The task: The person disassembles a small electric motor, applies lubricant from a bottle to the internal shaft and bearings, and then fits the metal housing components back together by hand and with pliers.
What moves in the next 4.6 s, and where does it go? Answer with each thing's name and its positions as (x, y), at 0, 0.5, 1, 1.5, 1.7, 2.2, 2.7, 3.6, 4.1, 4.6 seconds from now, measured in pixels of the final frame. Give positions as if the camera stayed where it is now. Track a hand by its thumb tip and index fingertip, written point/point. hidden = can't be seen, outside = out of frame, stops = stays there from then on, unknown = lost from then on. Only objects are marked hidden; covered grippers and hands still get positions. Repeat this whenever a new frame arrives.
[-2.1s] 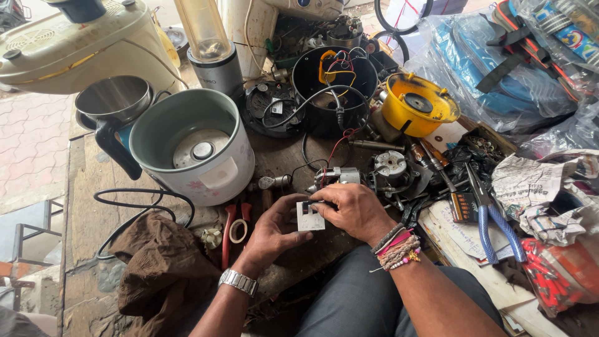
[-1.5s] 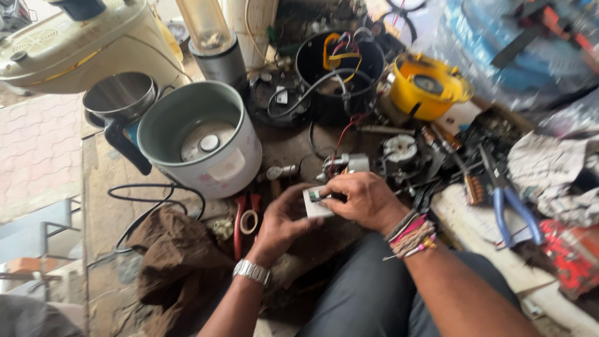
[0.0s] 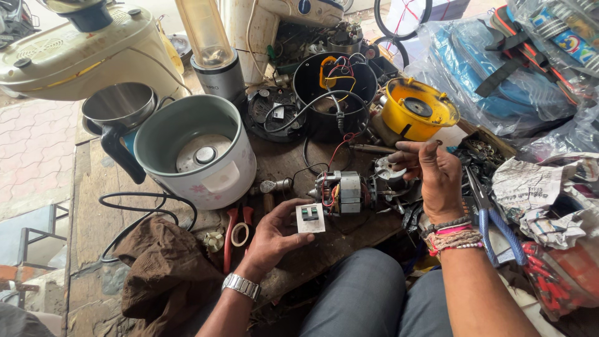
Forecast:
white switch box: (310, 218) (260, 226) hidden hidden hidden hidden hidden hidden hidden hidden
left hand: (313, 238)/(311, 202) (248, 246)/(262, 210) (115, 222)/(129, 195) (57, 226)/(71, 209) (44, 228)/(54, 215) (49, 225)/(50, 224) (81, 216)/(84, 212) (309, 244)/(298, 216) (320, 270)/(318, 240) (357, 291)/(352, 271)
right hand: (432, 143)/(401, 146) (445, 138)/(412, 148) (443, 136)/(415, 148) (435, 137)/(412, 149) (434, 138)/(411, 150) (432, 138)/(409, 150) (429, 140)/(407, 151) (372, 159)/(371, 166) (465, 219)/(484, 201) (484, 214)/(502, 188)

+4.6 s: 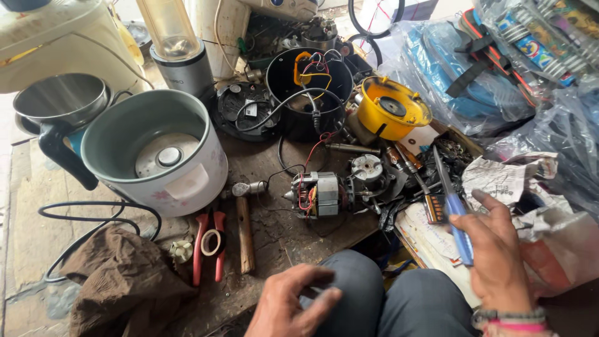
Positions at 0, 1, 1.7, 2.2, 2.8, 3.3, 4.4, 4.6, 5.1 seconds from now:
blue-handled long-nose pliers: (454, 204) (261, 274) (270, 246) (271, 227) (278, 220) (280, 219) (283, 215) (282, 214) (277, 235)
left hand: (335, 295)/(329, 274) (269, 316)/(256, 281) (280, 276)/(282, 262) (276, 248)/(280, 241) (285, 241)/(288, 234) (292, 244)/(292, 235) (290, 246)/(289, 235) (292, 242)/(289, 234) (288, 214)/(283, 225)
right hand: (453, 213)/(469, 187) (304, 231)/(302, 162) (304, 223)/(295, 172) stops

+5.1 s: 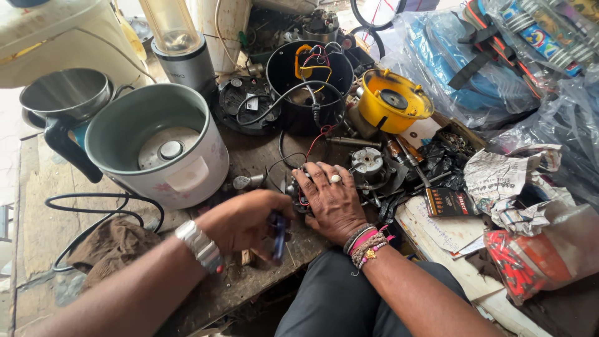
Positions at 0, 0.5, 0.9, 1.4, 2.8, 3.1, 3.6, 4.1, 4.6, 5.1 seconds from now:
blue-handled long-nose pliers: (278, 229) (270, 211) (257, 238) stops
left hand: (289, 208)/(283, 219) (273, 218)/(268, 204) (283, 191)/(287, 183) (284, 198)/(283, 189) (282, 194)/(282, 188) (283, 193)/(282, 190) (282, 192)/(278, 192) (274, 195)/(283, 181) (271, 197)/(281, 182) (278, 200)/(283, 179)

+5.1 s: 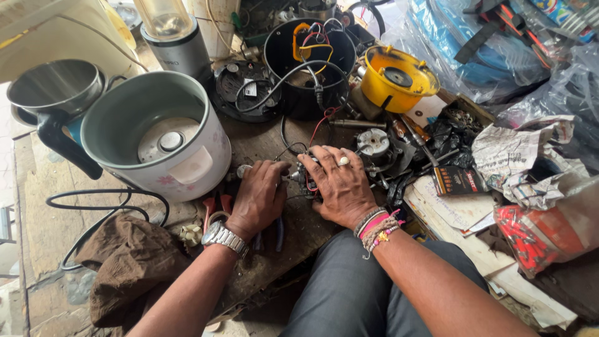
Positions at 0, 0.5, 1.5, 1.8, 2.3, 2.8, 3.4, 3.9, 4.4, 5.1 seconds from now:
blue-handled long-nose pliers: (272, 227) (272, 227) (272, 227) (272, 227) (272, 227) (272, 227) (272, 227) (272, 227) (272, 210) (276, 214)
left hand: (283, 187)/(287, 165) (283, 184)/(289, 169) (285, 182)/(287, 175) (283, 184)/(288, 174) (283, 182)/(287, 178) (292, 185)/(288, 174) (291, 184)/(288, 173) (288, 186)/(288, 176) (304, 239)/(280, 231) (275, 208)/(284, 216)

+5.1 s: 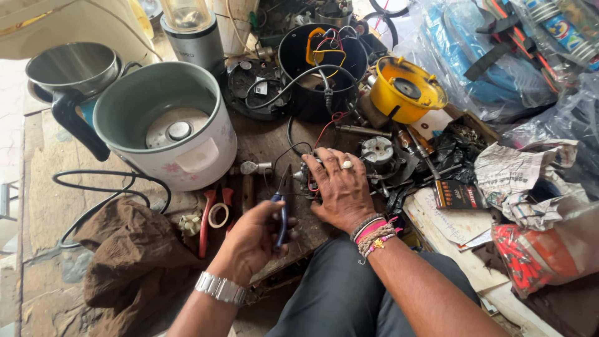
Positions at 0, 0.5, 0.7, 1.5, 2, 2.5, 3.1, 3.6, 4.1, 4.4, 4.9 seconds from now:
blue-handled long-nose pliers: (281, 206) (280, 202) (285, 196) (286, 197) (285, 196) (287, 197) (269, 225) (274, 213) (271, 230) stops
left hand: (276, 204)/(284, 213) (284, 201)/(293, 209) (287, 200)/(295, 209) (291, 195)/(293, 210) (296, 204)/(292, 213) (297, 220)/(293, 220) (279, 241)/(264, 240) (290, 243)/(271, 207) (308, 208)/(305, 148) (309, 206)/(307, 143) (308, 204)/(308, 144)

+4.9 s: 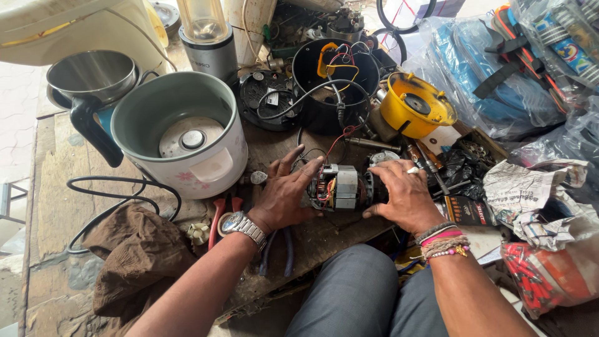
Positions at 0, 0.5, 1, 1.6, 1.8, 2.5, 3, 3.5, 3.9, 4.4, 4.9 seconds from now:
right hand: (366, 217)/(370, 169) (364, 219)/(369, 172) (361, 215)/(368, 168) (360, 215)/(369, 170) (360, 210)/(369, 171) (362, 211)/(366, 168) (366, 216)/(366, 161) (357, 214)/(366, 168) (363, 215)/(365, 168) (356, 219)/(358, 165) (349, 218)/(350, 164)

